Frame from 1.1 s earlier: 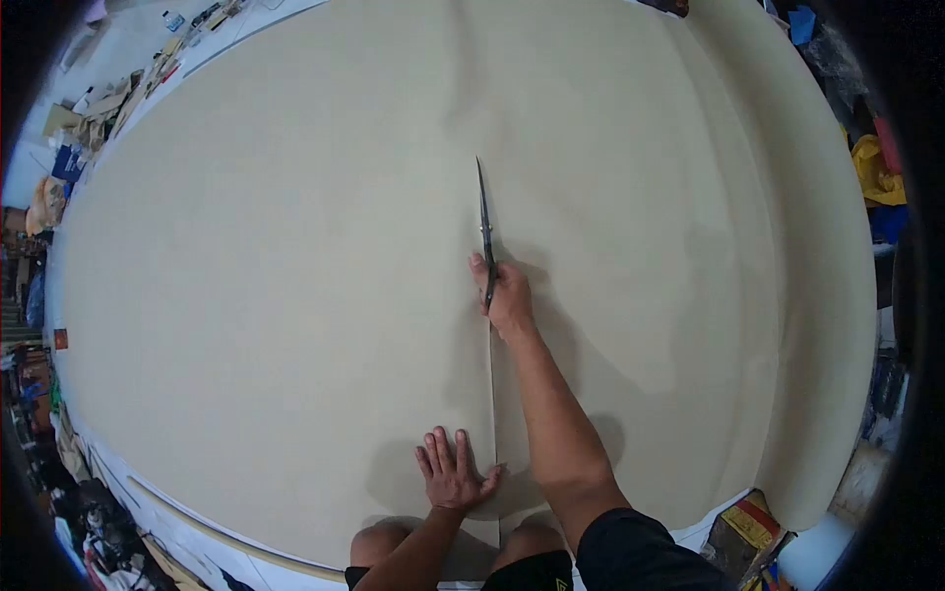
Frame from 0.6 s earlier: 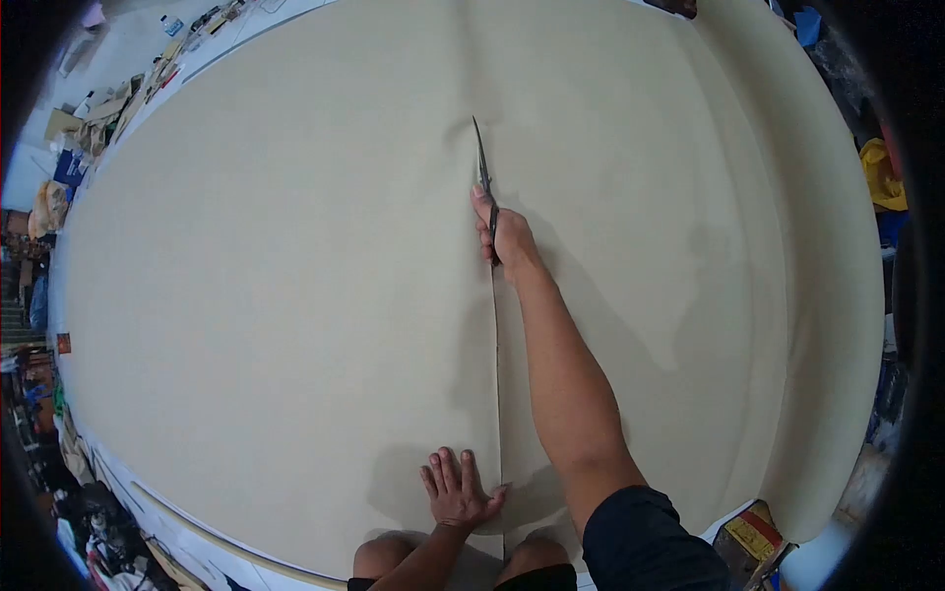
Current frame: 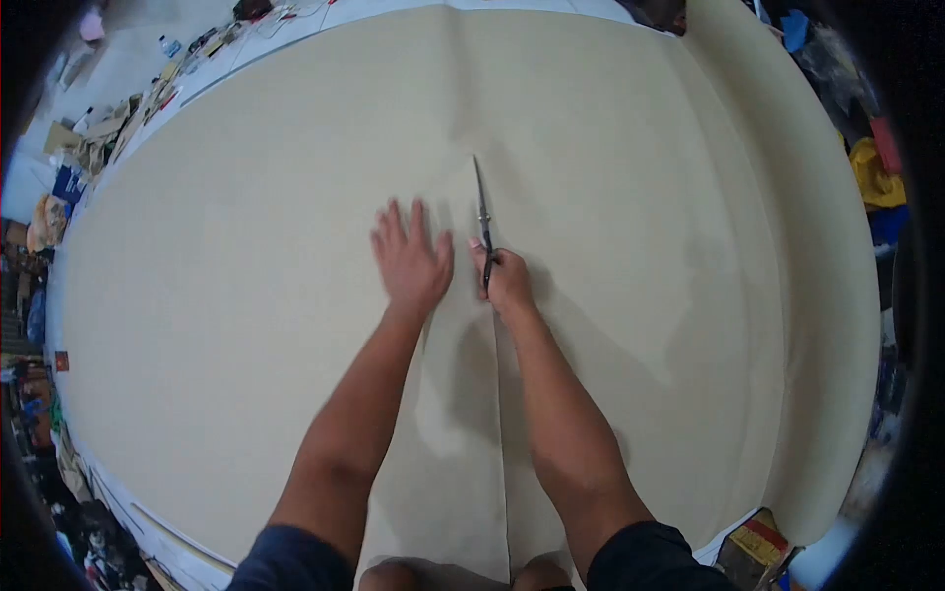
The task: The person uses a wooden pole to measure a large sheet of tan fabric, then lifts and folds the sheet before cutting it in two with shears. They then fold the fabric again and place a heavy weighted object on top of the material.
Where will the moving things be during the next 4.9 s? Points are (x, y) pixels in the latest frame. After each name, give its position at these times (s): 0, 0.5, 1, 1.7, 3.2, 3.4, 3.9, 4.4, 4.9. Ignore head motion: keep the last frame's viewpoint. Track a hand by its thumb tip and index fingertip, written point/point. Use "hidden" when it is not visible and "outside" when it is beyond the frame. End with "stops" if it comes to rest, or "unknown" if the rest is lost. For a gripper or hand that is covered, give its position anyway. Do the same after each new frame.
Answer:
black-handled shears: (484, 225) (489, 192) (483, 154) (473, 90) (455, 25) (455, 29) (450, 14) (456, 3) (630, 408)
right hand: (474, 239)/(481, 277) (481, 225)/(489, 257) (473, 188)/(487, 223) (465, 117)/(472, 148) (448, 41)/(457, 69) (450, 45)/(460, 72) (442, 23)/(455, 44) (450, 21)/(460, 38) (604, 423)/(634, 412)

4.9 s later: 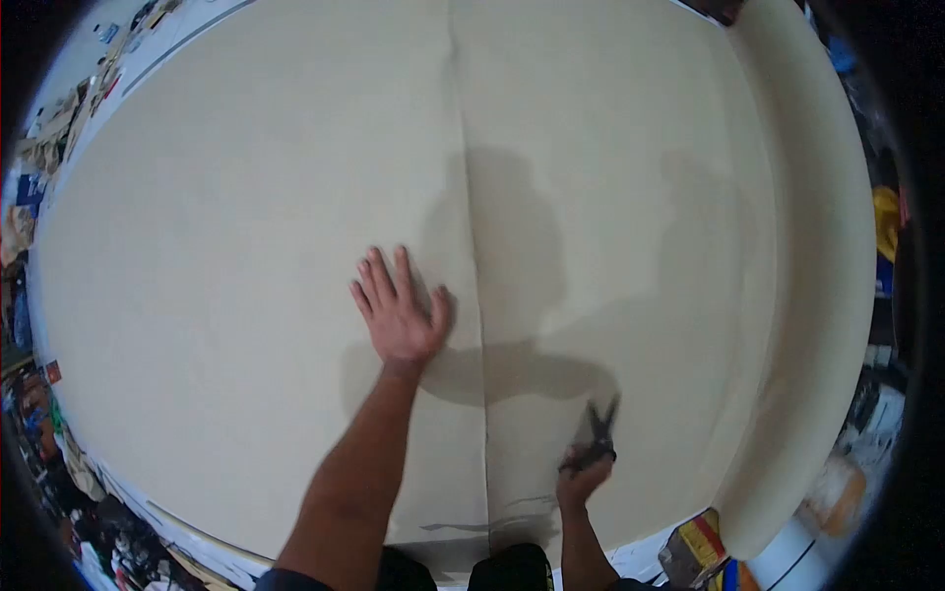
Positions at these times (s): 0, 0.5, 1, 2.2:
black-handled shears: (600, 437) (607, 453) (589, 582) outside
tan fabric sheet with rolled end: (642, 266) (642, 266) (642, 266) (614, 518)
left hand: (437, 289)/(398, 248) (426, 426)/(400, 401) (347, 586)/(345, 580) outside
right hand: (574, 447)/(603, 437) (575, 455)/(611, 446) (567, 582)/(577, 580) (532, 564)/(536, 554)

